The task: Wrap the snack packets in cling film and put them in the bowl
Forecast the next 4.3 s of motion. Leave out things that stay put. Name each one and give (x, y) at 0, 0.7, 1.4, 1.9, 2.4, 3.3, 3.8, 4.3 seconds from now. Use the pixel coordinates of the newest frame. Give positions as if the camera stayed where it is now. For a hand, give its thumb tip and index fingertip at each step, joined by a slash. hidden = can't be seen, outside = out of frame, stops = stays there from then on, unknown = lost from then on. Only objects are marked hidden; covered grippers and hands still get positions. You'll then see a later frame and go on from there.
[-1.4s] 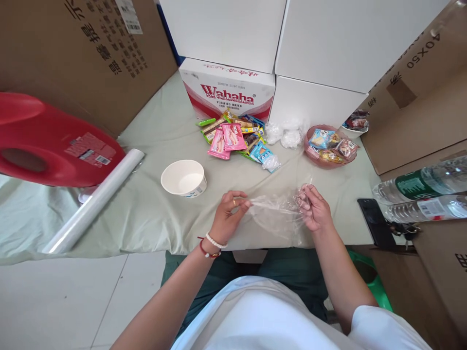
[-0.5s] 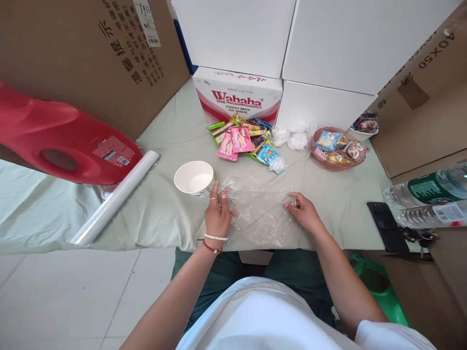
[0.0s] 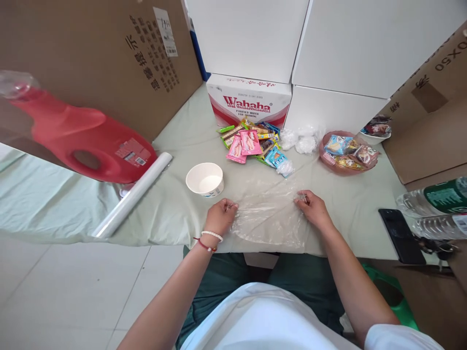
brown snack packet with white label: hidden hidden hidden hidden hidden hidden (250, 134) (256, 118)
pink snack packet: (250, 142) (250, 142) (270, 124) (285, 146) stops
pink snack packet: (236, 150) (236, 150) (236, 150) (247, 166) (266, 164) (258, 169) stops
left hand: (239, 205)/(235, 207) (244, 224)/(248, 204) stops
right hand: (296, 199)/(297, 195) (295, 180)/(296, 177) (275, 129)/(271, 119) (242, 161)/(240, 163) (263, 166)/(261, 154) (259, 132)/(259, 137) (255, 139)/(254, 134) (265, 126)/(269, 119)

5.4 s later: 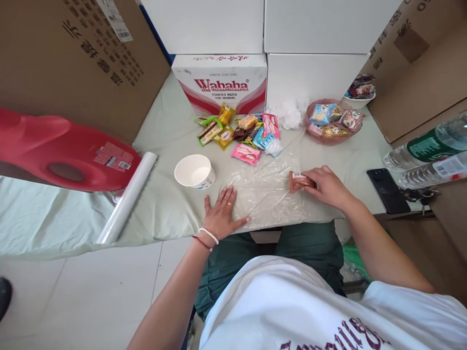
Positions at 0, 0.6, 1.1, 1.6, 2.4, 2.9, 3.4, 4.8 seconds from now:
brown snack packet with white label: (300, 182) (264, 187) (264, 187) (264, 187) (264, 187) (267, 192) stops
left hand: (247, 215)/(237, 189) (247, 215)/(237, 189) (237, 205)/(234, 189) (247, 220)/(248, 200) (235, 210)/(234, 222) (243, 219)/(248, 198) (238, 208)/(245, 202) (228, 183)/(220, 172)
right hand: (302, 187)/(297, 177) (282, 186)/(276, 173) (305, 217)/(297, 216) (300, 209)/(294, 211) (294, 187)/(293, 188) (275, 198)/(268, 186) (273, 194)/(268, 184) (294, 174)/(291, 172)

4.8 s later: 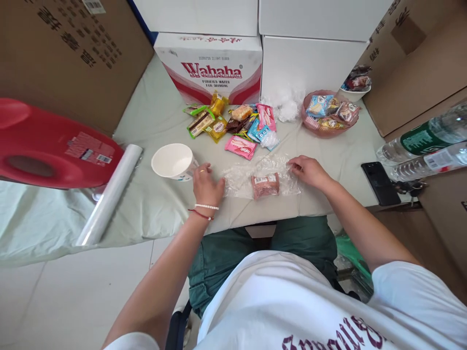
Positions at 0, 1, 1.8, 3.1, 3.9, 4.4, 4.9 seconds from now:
clear cling film sheet: (261, 182) (254, 180) (254, 185) hidden (265, 175) (333, 114) (332, 117)
brown snack packet with white label: (265, 185) (263, 183) (262, 187) hidden (265, 175) (333, 114) (332, 117)
left hand: (222, 178)/(213, 167) (255, 195)/(262, 191) (228, 173)/(226, 175) (260, 208)/(267, 200) (220, 206)/(226, 202) (224, 205)/(229, 202) (224, 206)/(228, 202)
right hand: (291, 167)/(287, 166) (273, 192)/(259, 188) (271, 196)/(256, 194) (249, 182)/(248, 181) (273, 183)/(265, 174) (343, 95)/(343, 95) unknown

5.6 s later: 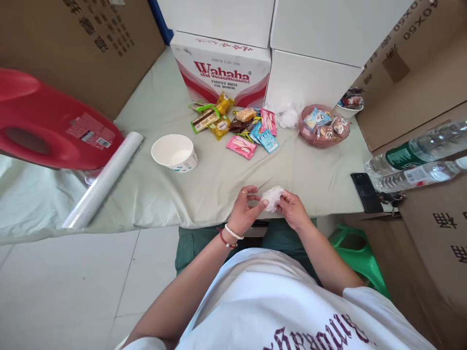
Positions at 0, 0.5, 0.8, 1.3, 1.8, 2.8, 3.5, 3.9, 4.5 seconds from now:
clear cling film sheet: (273, 198) (262, 206) (267, 199) (261, 200) (262, 200) (265, 200) (273, 200) stops
left hand: (265, 201)/(257, 191) (241, 202)/(236, 205) (231, 203)/(225, 205) (220, 194)/(221, 191) (259, 200)/(257, 206) (258, 192)/(256, 202) (257, 186)/(256, 192) (261, 185)/(258, 193) (256, 185)/(252, 193)
right hand: (271, 198)/(270, 196) (278, 204)/(280, 203) (292, 198)/(296, 199) (279, 191)/(282, 193) (265, 199)/(268, 191) (279, 182)/(281, 186) (280, 182)/(284, 187) (278, 184)/(283, 188) (282, 183)/(286, 186)

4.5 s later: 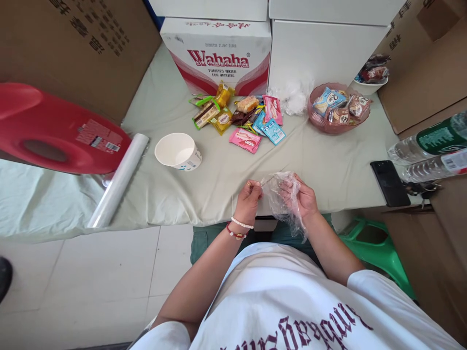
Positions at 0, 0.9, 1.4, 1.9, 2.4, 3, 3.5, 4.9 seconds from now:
clear cling film sheet: (282, 196) (262, 192) (272, 191) (275, 188) (263, 192) (259, 185) stops
left hand: (261, 181)/(258, 189) (227, 171)/(223, 175) (249, 177)/(249, 172) (256, 196)/(249, 174) (255, 193)/(253, 173) (238, 179)/(238, 168) unknown
right hand: (290, 178)/(294, 181) (288, 170)/(290, 175) (288, 171)/(289, 175) (302, 167)/(304, 171) (267, 182)/(260, 171) (283, 184)/(280, 167) (324, 193)/(322, 185) (296, 190)/(300, 189)

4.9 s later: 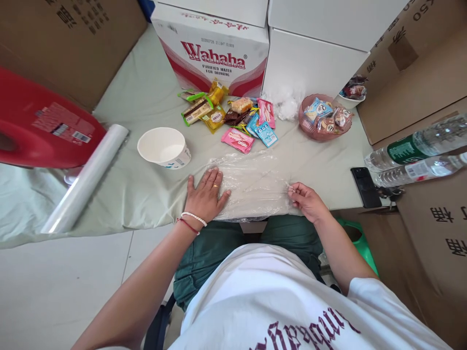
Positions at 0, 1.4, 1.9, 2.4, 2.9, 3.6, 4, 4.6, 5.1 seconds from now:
left hand: (229, 191)/(224, 171) (229, 191)/(224, 172) (231, 194)/(223, 171) (234, 206)/(222, 173) unknown
right hand: (288, 192)/(291, 192) (289, 203)/(288, 206) (287, 204)/(286, 207) (293, 203)/(291, 205) (289, 207)/(288, 210) (231, 218)/(223, 211) (228, 230)/(217, 219) (248, 113)/(254, 113) (268, 142)/(273, 136)

